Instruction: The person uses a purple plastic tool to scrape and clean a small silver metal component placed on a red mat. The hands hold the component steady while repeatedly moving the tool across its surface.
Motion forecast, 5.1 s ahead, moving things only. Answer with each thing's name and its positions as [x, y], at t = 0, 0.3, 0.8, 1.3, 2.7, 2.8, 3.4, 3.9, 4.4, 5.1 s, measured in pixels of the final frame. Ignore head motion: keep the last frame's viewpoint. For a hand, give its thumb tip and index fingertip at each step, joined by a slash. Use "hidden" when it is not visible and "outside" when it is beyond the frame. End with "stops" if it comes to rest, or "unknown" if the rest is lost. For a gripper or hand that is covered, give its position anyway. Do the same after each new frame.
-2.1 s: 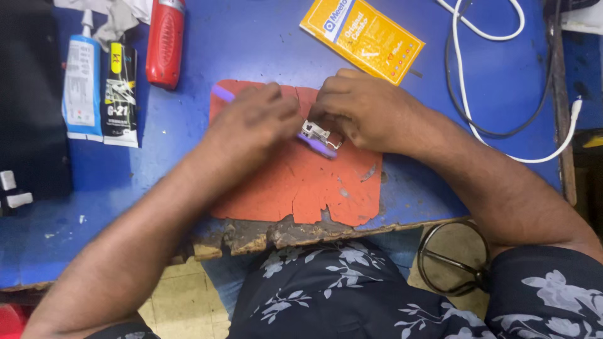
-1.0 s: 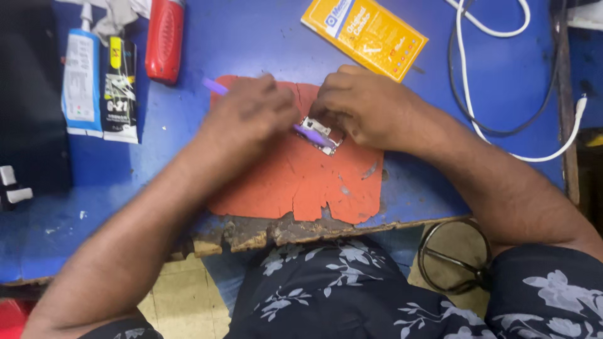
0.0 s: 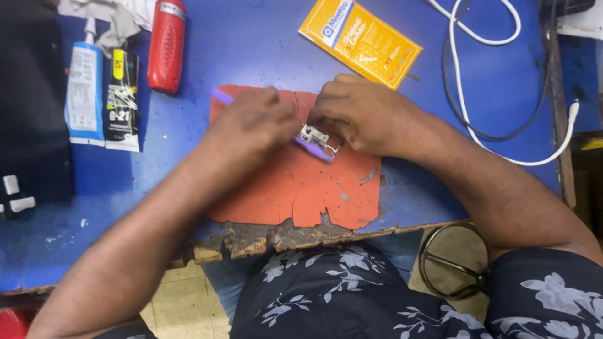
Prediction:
purple toothbrush: [304, 143] [300, 138] [292, 131] [296, 133] [298, 133] [307, 142] [307, 142] [288, 125] [304, 140] [290, 132]
left hand: [276, 133]/[286, 127] [273, 130]/[281, 127] [270, 129]/[274, 126] [273, 131]/[286, 125] [275, 131]/[286, 124] [278, 131]/[289, 124] [279, 132]/[285, 126] [269, 123]/[272, 119] [274, 132]/[291, 121] [272, 129]/[277, 127]

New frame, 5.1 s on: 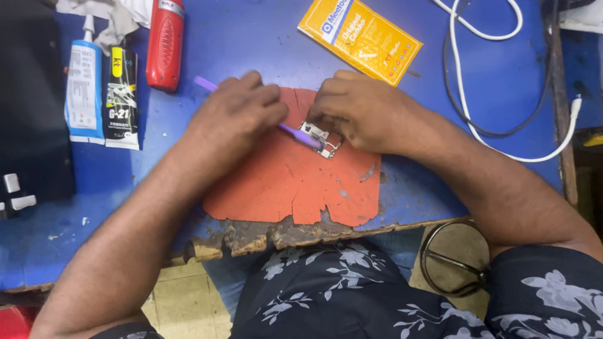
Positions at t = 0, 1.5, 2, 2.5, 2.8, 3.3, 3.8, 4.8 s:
purple toothbrush: [289, 130] [288, 124] [307, 138] [289, 124] [293, 127] [315, 147] [290, 122] [302, 133]
left hand: [271, 128]/[276, 125] [268, 122]/[276, 118] [273, 132]/[284, 125] [267, 127]/[272, 121] [268, 129]/[273, 124] [281, 135]/[294, 131] [275, 119]/[280, 117] [275, 130]/[291, 117]

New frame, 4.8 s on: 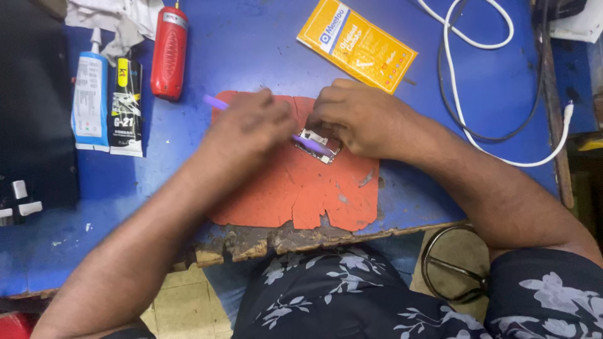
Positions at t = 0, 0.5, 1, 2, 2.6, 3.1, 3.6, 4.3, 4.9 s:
purple toothbrush: [301, 140] [288, 132] [305, 146] [278, 129] [283, 132] [302, 147] [295, 136] [308, 146] [306, 143]
left hand: [275, 138]/[291, 125] [265, 129]/[270, 127] [276, 136]/[282, 131] [256, 125]/[261, 122] [266, 130]/[268, 127] [275, 136]/[287, 128] [272, 133]/[280, 130] [276, 143]/[292, 129] [278, 140]/[298, 127]

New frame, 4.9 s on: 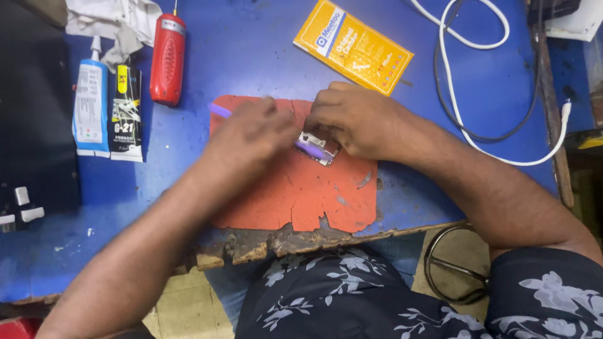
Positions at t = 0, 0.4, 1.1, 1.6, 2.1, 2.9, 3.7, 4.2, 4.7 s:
purple toothbrush: [303, 146] [306, 150] [294, 139] [311, 153] [284, 133] [297, 142] [302, 146] [287, 135] [285, 139]
left hand: [276, 144]/[295, 130] [277, 144]/[288, 137] [269, 138]/[279, 134] [280, 145]/[292, 137] [263, 132]/[271, 128] [268, 138]/[283, 130] [271, 138]/[278, 131] [264, 134]/[273, 127] [264, 138]/[273, 131]

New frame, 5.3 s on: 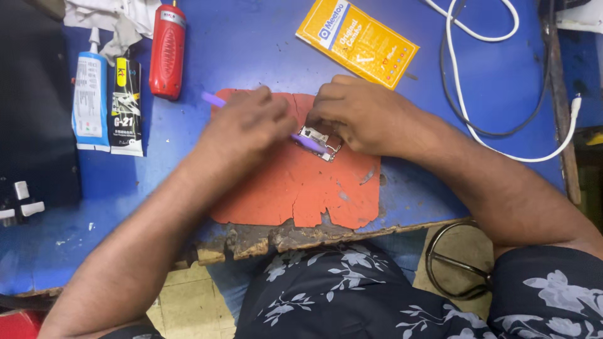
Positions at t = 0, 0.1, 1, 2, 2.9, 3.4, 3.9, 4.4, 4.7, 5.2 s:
purple toothbrush: [299, 138] [288, 129] [289, 130] [310, 93] [338, 107] [333, 128] [338, 128] [325, 137] [329, 136] [343, 126]
left hand: [273, 137]/[281, 131] [266, 129]/[272, 126] [271, 127]/[274, 122] [310, 113]/[308, 104] [308, 164]/[309, 116] [294, 169]/[288, 136] [293, 168]/[295, 134] [294, 167]/[299, 135] [294, 165]/[299, 136] [288, 160]/[299, 135]
right hand: [323, 133]/[312, 125] [327, 132]/[312, 123] [324, 131]/[313, 124] [323, 132]/[314, 120] [354, 112]/[352, 95] [348, 131]/[348, 116] [350, 137]/[345, 124] [344, 136]/[348, 119] [349, 137]/[349, 121] [354, 136]/[347, 122]

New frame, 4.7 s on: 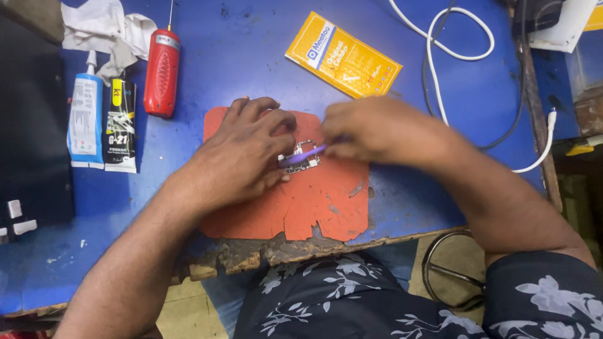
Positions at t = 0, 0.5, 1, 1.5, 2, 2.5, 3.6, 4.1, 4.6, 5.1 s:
purple toothbrush: [318, 150] [331, 140] [315, 154] [330, 142] [321, 150] [314, 154] [328, 147] [314, 155] [329, 143] [316, 154]
right hand: [336, 151]/[337, 135] [342, 150]/[334, 137] [338, 154]/[339, 140] [346, 150]/[335, 137] [340, 156]/[339, 142] [337, 156]/[327, 142] [340, 157]/[333, 144] [336, 157]/[330, 142] [340, 152]/[332, 139] [332, 160]/[329, 144]

